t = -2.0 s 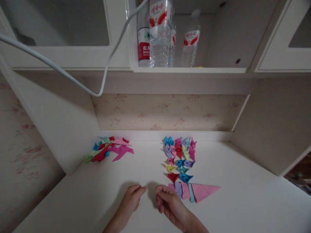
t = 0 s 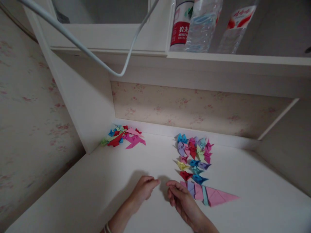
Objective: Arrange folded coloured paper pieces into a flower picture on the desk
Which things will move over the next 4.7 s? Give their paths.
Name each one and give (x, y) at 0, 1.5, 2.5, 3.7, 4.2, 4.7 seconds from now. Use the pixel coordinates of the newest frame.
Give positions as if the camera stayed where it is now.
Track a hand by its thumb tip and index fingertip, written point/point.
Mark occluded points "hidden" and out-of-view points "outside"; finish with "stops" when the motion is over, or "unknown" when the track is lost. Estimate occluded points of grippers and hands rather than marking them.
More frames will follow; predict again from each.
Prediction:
long red folded paper triangle: (116, 140) (116, 140) (116, 140) (114, 140) (111, 138) (142, 154)
right hand: (170, 185)/(167, 184) (169, 185)/(168, 190) (169, 186)/(168, 190) (112, 153)/(111, 149) (110, 148)/(106, 141) (150, 158)/(152, 152)

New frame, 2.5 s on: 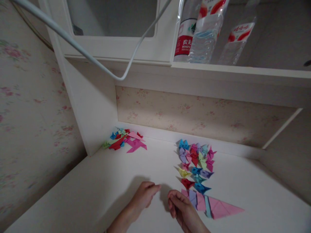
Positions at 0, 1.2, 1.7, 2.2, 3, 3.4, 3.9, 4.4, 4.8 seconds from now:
long red folded paper triangle: (118, 144) (113, 143) (110, 140) (140, 160) (151, 177) (161, 174) (162, 182) (158, 174) (157, 175)
right hand: (171, 194)/(169, 198) (114, 157)/(112, 152) (112, 151)/(108, 144) (152, 163)/(154, 157) (157, 188)/(158, 177) (164, 182)/(160, 194) (158, 192)/(153, 197) (159, 195)/(154, 188) (162, 184)/(158, 184)

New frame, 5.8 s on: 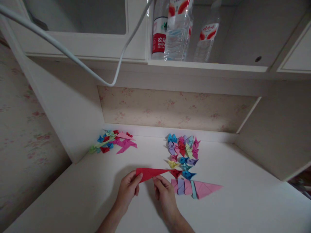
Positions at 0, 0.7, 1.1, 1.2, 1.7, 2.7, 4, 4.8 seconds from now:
long red folded paper triangle: (149, 173) (149, 174) (151, 173) (151, 173) (154, 176) (206, 186) (210, 191) (210, 190)
left hand: (144, 173)/(144, 176) (144, 174)/(145, 177) (144, 173)/(144, 178) (144, 174)/(145, 178) (146, 175)/(147, 178) (202, 187)/(201, 187) (208, 206)/(205, 195) (166, 179)/(159, 188)
right hand: (154, 177)/(153, 183) (158, 175)/(155, 178) (160, 173)/(159, 179) (160, 173)/(159, 181) (161, 173)/(157, 185) (143, 193)/(147, 201) (141, 192)/(140, 198) unknown

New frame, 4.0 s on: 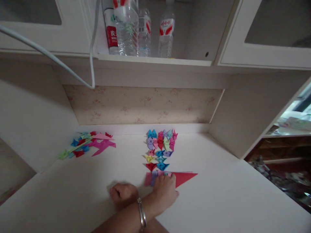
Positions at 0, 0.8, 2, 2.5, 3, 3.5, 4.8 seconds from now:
long red folded paper triangle: (182, 178) (175, 178) stops
long pink folded paper triangle: (102, 136) (102, 136) (103, 136) (108, 140) (118, 179) (120, 180) (139, 180)
left hand: (174, 192)/(173, 182) (133, 174)/(126, 183) (114, 172)/(109, 181) (99, 165)/(107, 177) (99, 173)/(112, 178) (110, 182)/(114, 180) (110, 179)/(114, 183)

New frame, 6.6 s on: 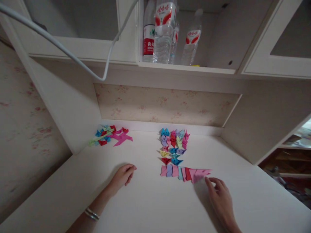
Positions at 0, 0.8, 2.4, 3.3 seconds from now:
large magenta paper pinwheel: (122, 137) (123, 134) (172, 203) (173, 203)
left hand: (136, 167)/(136, 171) (123, 140)/(125, 138) (175, 219)/(172, 210) (148, 179)/(150, 180)
right hand: (206, 178)/(206, 180) (190, 186)/(190, 195) (195, 187)/(194, 196) (193, 187)/(193, 196)

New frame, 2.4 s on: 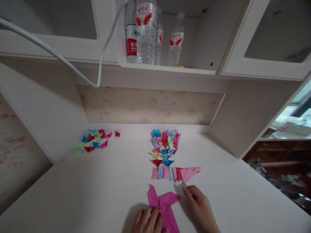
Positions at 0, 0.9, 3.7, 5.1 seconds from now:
left hand: (165, 225)/(162, 215) (138, 184)/(139, 186) (115, 164)/(115, 174) unknown
right hand: (185, 188)/(184, 197) (183, 188)/(184, 197) (168, 177)/(169, 181) (102, 147)/(102, 146)

